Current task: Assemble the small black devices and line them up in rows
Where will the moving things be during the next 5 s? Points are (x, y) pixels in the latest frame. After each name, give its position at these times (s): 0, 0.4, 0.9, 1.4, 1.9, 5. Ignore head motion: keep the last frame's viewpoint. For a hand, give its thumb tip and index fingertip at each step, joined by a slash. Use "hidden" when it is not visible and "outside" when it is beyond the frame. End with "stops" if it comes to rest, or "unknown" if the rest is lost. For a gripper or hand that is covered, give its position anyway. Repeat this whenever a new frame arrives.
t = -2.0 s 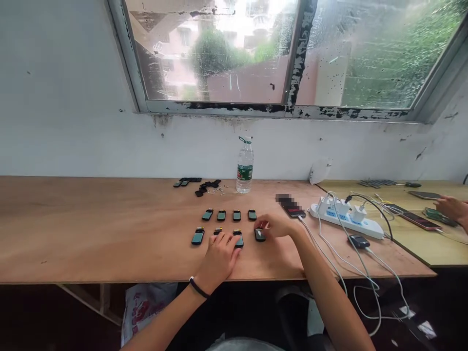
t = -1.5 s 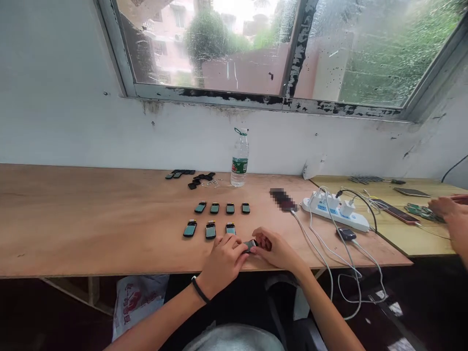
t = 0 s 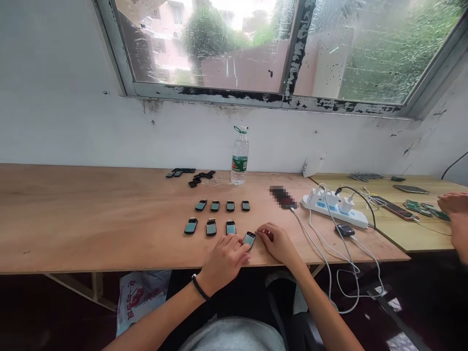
small black device with screen: (249, 240) (249, 239) (250, 236) (248, 232) (246, 224) hidden
left hand: (246, 255)/(250, 249) (246, 254)/(254, 252) (248, 255)/(254, 251) (252, 254)/(257, 244) (254, 246)/(255, 239) (199, 211)/(198, 209)
right hand: (260, 232)/(256, 235) (260, 233)/(249, 229) (261, 233)/(249, 230) (260, 233)/(248, 227) (254, 220)/(246, 222) (205, 197)/(204, 199)

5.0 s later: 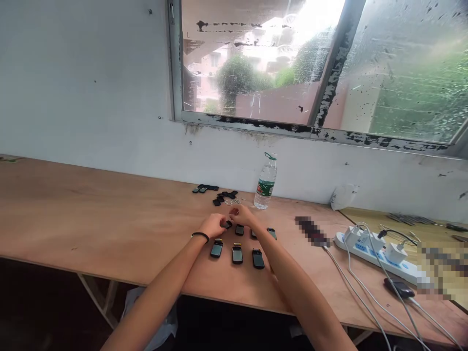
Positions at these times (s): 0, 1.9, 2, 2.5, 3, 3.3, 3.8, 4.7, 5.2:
left hand: (225, 231)/(224, 228) (241, 231)/(237, 231) (246, 234)/(237, 233) (238, 232)/(240, 231) (239, 232)/(239, 230) (240, 232)/(239, 231) (242, 228)/(242, 231) (242, 228)/(238, 229) (257, 232)/(255, 231)

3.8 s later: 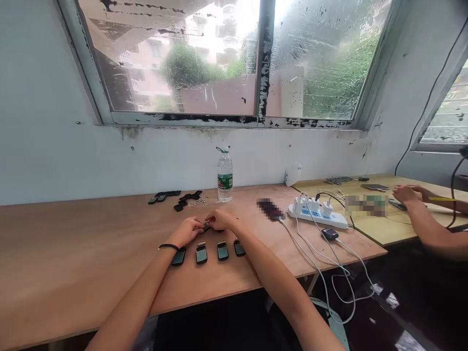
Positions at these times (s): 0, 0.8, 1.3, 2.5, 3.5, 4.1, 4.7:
left hand: (205, 229)/(206, 232) (206, 230)/(203, 232) (221, 229)/(219, 228) (219, 231)/(222, 231) (206, 228)/(204, 229) (207, 230)/(208, 226) (210, 224)/(209, 215)

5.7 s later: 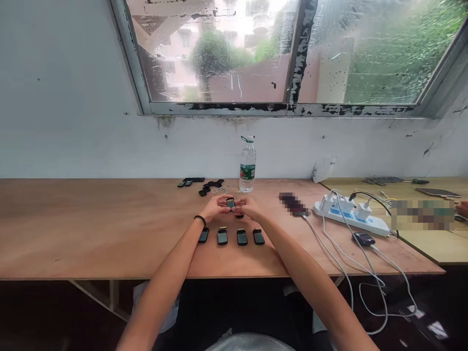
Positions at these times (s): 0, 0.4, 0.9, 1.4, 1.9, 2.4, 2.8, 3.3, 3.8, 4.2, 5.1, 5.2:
small black device with screen: (230, 203) (231, 203) (230, 202) (227, 202) (229, 201) (229, 201) (229, 200) (229, 204) (232, 203) (230, 205) (226, 213) (226, 214)
left hand: (232, 210)/(233, 197) (233, 211)/(233, 197) (232, 207)/(231, 196) (233, 208)/(233, 197) (234, 204)/(236, 198) (232, 204)/(234, 200) (233, 204)/(233, 201) (236, 207)/(233, 203) (235, 203)/(235, 198) (230, 206)/(230, 199) (229, 212)/(230, 212) (229, 212)/(230, 211)
right hand: (230, 210)/(232, 208) (231, 210)/(233, 208) (232, 208)/(229, 206) (233, 207)/(228, 204) (234, 202)/(229, 199) (233, 203)/(230, 201) (232, 204)/(230, 202) (233, 204)/(230, 202) (232, 203)/(231, 203) (234, 204)/(233, 206) (255, 194)/(251, 197) (257, 201)/(252, 201)

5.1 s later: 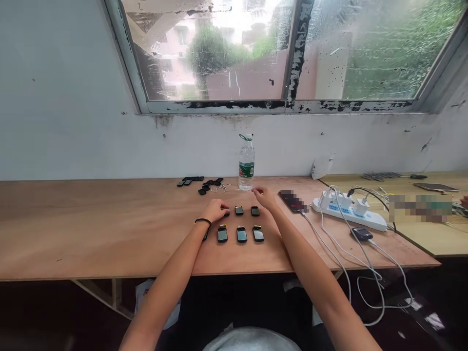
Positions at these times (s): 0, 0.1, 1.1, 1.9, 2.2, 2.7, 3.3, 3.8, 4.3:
left hand: (229, 210)/(229, 210) (229, 211)/(230, 210) (255, 213)/(256, 212) (258, 213)/(256, 214) (253, 201)/(253, 201) (204, 225)/(206, 227) (203, 239)/(203, 242) (200, 242)/(202, 244) (201, 242)/(202, 245)
right hand: (254, 192)/(250, 195) (257, 198)/(251, 199) (262, 204)/(258, 203) (257, 206)/(254, 210) (255, 206)/(250, 207) (239, 203)/(231, 205) (211, 225)/(209, 229) (210, 223)/(207, 224) (204, 227)/(215, 231)

